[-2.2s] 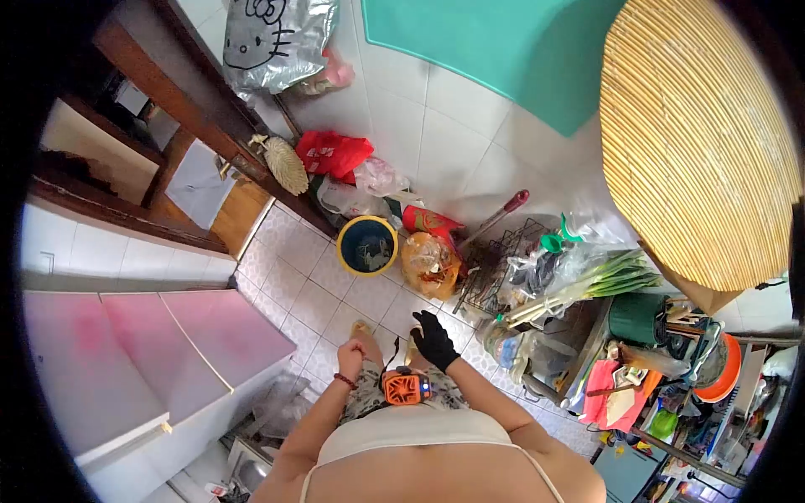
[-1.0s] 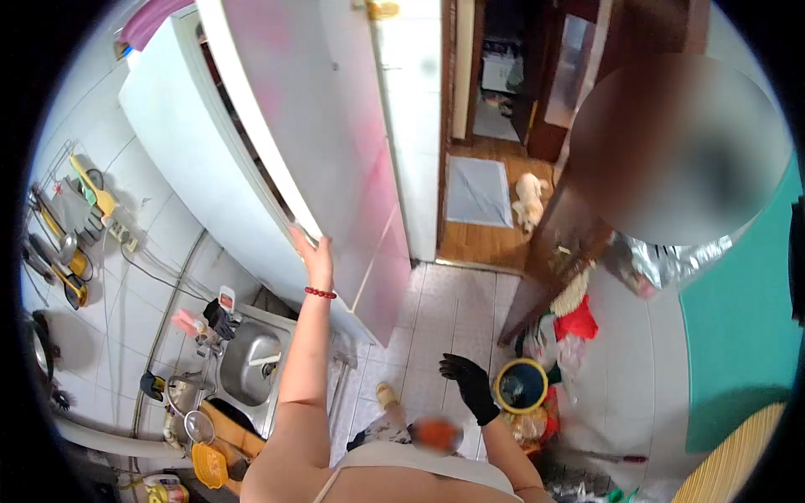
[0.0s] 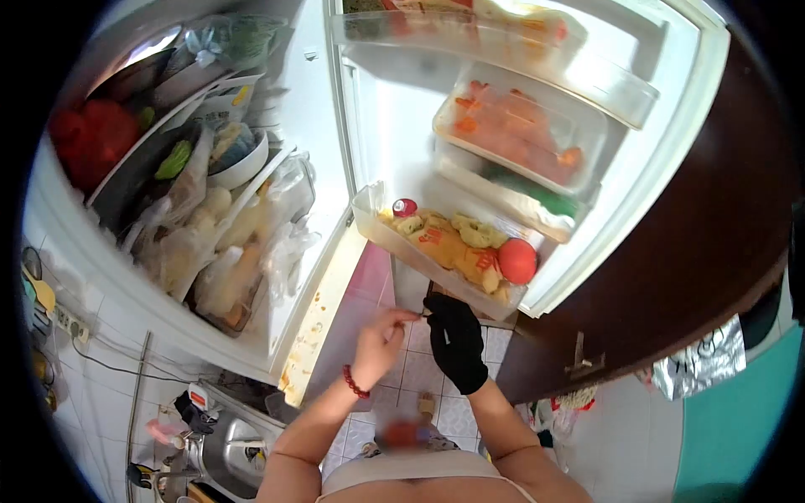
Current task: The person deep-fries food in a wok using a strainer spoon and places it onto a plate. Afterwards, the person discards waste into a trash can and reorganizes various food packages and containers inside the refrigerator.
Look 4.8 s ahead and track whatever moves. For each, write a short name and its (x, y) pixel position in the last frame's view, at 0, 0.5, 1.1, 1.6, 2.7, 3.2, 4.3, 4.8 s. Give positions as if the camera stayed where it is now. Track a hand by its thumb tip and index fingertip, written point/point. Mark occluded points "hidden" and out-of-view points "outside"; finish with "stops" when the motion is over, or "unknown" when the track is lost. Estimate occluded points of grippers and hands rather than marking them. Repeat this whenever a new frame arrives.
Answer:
small bottle with red cap: (404, 210) (422, 192) (425, 195) (412, 189) (406, 191) stops
knobby ginger piece: (469, 230) (469, 230) (469, 230) (469, 230) (464, 220) (474, 231) (489, 271) (491, 278)
ginger chunk: (492, 238) (492, 238) (492, 238) (492, 238) (492, 238) (492, 238) (492, 238) (499, 201)
left hand: (397, 329)/(412, 318) (417, 199)/(422, 189) (422, 203)/(420, 192) (411, 193)/(403, 186) (467, 184)/(473, 177) (473, 191)/(474, 188) (503, 189)/(501, 181) (507, 190)/(501, 180)
right hand: (437, 321)/(430, 303) (456, 245)/(453, 229) (454, 231)/(456, 219) (455, 231)/(455, 220) (500, 194)/(504, 182) (487, 204)/(498, 191) (500, 233)/(511, 219) (502, 241)/(510, 225)

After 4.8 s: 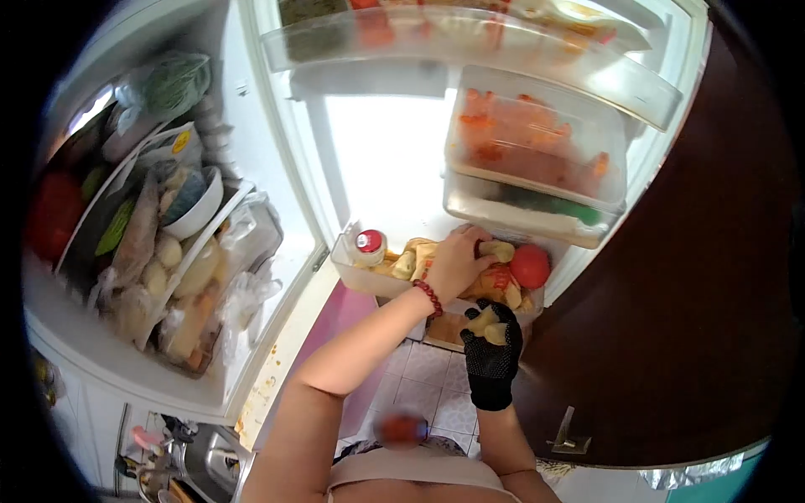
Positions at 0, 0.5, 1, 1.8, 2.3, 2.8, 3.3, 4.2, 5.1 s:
upper refrigerator door: (465, 138) (465, 138) (465, 138) (465, 138) (465, 138) (465, 138) (465, 138) (473, 165) (467, 164)
knobby ginger piece: (487, 327) (487, 319) (490, 456) outside hidden hidden hidden hidden hidden
ginger chunk: (497, 251) (486, 250) (497, 455) outside hidden hidden hidden hidden hidden
red tomato: (530, 265) (530, 265) (530, 265) (530, 265) (530, 265) (530, 265) (530, 265) (522, 282) (306, 264)
left hand: (493, 257)/(487, 241) (480, 262)/(472, 241) (477, 463)/(488, 443) outside outside outside (335, 457)/(345, 458) (526, 296)/(511, 247) (309, 271)/(287, 253)
right hand: (473, 330)/(489, 306) (496, 318)/(495, 294) (519, 456)/(505, 433) outside outside outside/(451, 501) (443, 359)/(469, 337) (430, 345)/(442, 325) (447, 293)/(455, 268)

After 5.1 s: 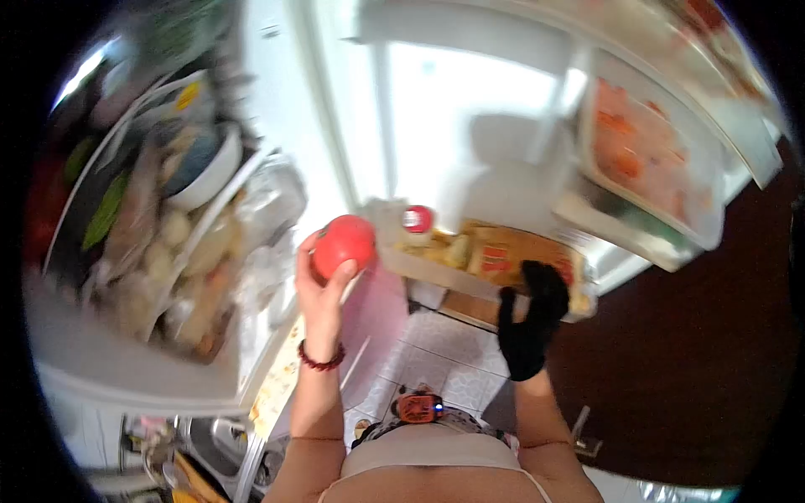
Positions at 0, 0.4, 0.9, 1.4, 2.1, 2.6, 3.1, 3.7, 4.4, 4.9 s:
upper refrigerator door: (528, 138) (528, 138) (528, 138) (528, 138) (528, 138) (528, 138) (528, 138) (537, 196) (544, 172) (540, 151)
pale ginger piece: (458, 249) (458, 249) (458, 249) (462, 243) (502, 491) hidden hidden hidden hidden hidden
red tomato: (343, 246) (302, 239) (291, 246) stops
printed brown paper pancake bag: (517, 257) (517, 257) (517, 257) (517, 257) (517, 257) (517, 257) (517, 257) (517, 257) (500, 341) (517, 335)
left hand: (352, 259)/(322, 233) (313, 248)/(281, 233) (404, 286)/(398, 247) (435, 340)/(441, 314) (492, 494)/(518, 487) outside outside (382, 360)/(391, 344) (473, 316)/(478, 291) (467, 316)/(500, 270)
right hand: (508, 291)/(523, 267) (473, 276)/(493, 253) (472, 254)/(483, 240) (458, 257)/(464, 235) (518, 500)/(509, 479) outside (470, 502)/(471, 483) (426, 406)/(458, 402) (490, 368)/(534, 359) (499, 356)/(584, 330)

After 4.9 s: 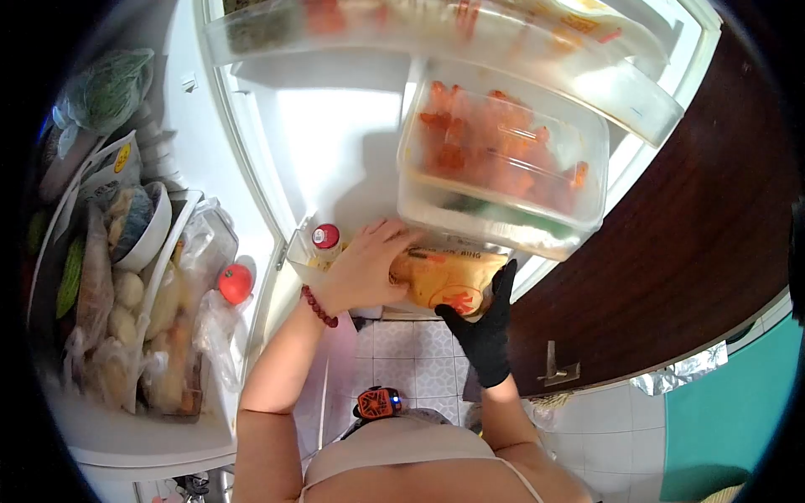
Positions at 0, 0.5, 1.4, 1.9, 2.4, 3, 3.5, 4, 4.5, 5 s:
printed brown paper pancake bag: (447, 279) (407, 348) (400, 325) (410, 324) (415, 328) (413, 333) (420, 330) stops
crumpled yellow bag: hidden (387, 248) (387, 248) (375, 246) (364, 253) (378, 255) (368, 262) (355, 254) (377, 251) (377, 251)
left hand: (403, 283)/(416, 236) (399, 350)/(414, 342) (376, 319)/(381, 300) (379, 318)/(387, 299) (385, 320)/(395, 301) (384, 327)/(397, 306) (391, 322)/(405, 301) stops
right hand: (442, 310)/(504, 263) (433, 352)/(437, 327) (426, 267)/(425, 255) (416, 255)/(406, 247) (405, 253)/(395, 244) (415, 268)/(374, 242) (390, 271)/(358, 248) (376, 263)/(358, 231) (464, 250)/(471, 241) (479, 257)/(490, 247)

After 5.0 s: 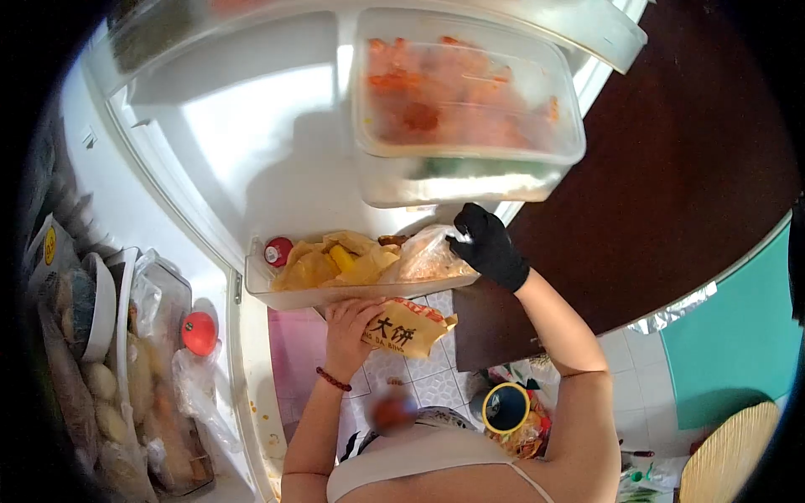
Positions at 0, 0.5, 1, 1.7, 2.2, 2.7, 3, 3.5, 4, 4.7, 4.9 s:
upper refrigerator door: (352, 132) (352, 132) (352, 132) (352, 132) (352, 132) (375, 135) (373, 141) (391, 115) (387, 133) (380, 176) (380, 178)
red tomato: (199, 332) (199, 332) (199, 332) (199, 332) (199, 332) (199, 332) (199, 332) (199, 332) (206, 320) (418, 310) (436, 288)
printed brown paper pancake bag: (405, 328) (410, 317) (505, 450) (488, 466) (414, 441) (360, 301) (371, 281) (340, 315) (323, 306) stops
clear bag of orange-brown food: (430, 257) (549, 341) (532, 481) (583, 471) hidden hidden hidden hidden hidden hidden hidden
left hand: (374, 329)/(380, 307) (384, 325)/(379, 301) (496, 441)/(502, 429) (480, 466)/(484, 448) (405, 447)/(390, 431) (326, 328)/(324, 290) (327, 287)/(353, 260) (315, 319)/(321, 291) (196, 339)/(188, 327) (438, 341)/(411, 286) (449, 303)/(438, 255)
right hand: (448, 242)/(459, 228) (559, 310)/(574, 307) (526, 470)/(531, 475) (437, 442)/(433, 436) (460, 410)/(463, 401) (436, 344)/(449, 324) (437, 341)/(447, 322) (438, 344)/(450, 326) (396, 362)/(404, 341) (403, 366)/(415, 365) (405, 366)/(420, 367)

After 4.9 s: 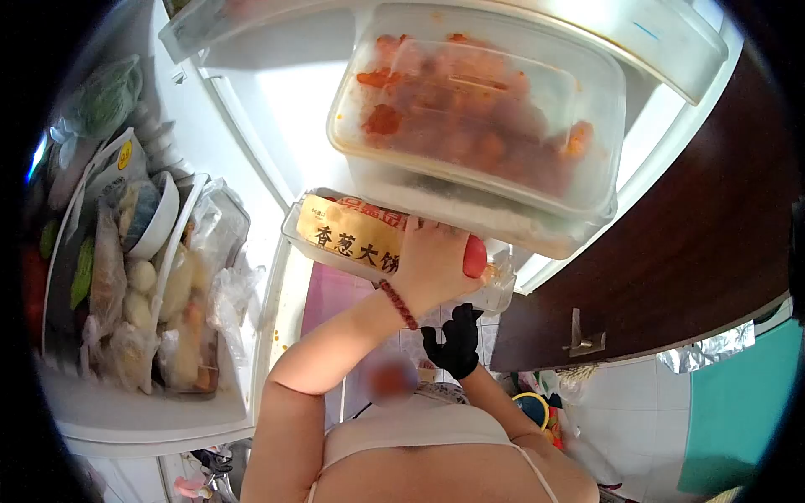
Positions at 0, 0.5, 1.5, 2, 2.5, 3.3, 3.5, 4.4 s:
upper refrigerator door: (434, 145) (425, 132) (415, 96) (415, 96) (443, 129) (454, 109) (450, 102) (410, 45)
red tomato: (470, 257) (477, 259) (302, 429) (379, 387) (395, 329) (478, 285) (482, 284) (489, 269)
whitish translucent plastic bag: (234, 299) (234, 299) (253, 274) (484, 236) (441, 263) hidden hidden (442, 224)
left hand: (476, 270)/(474, 221) (471, 287)/(462, 229) (323, 451)/(279, 413) (396, 417)/(371, 363) (415, 356)/(390, 296) (481, 311)/(482, 259) (481, 302)/(490, 257) (435, 282)/(445, 261)
right hand: (425, 327)/(439, 331) (427, 323)/(460, 302) (276, 261)/(271, 233) (518, 234)/(531, 214) (450, 290)/(457, 264) (500, 294)/(500, 281) (506, 286)/(509, 272) (609, 86)/(594, 93)

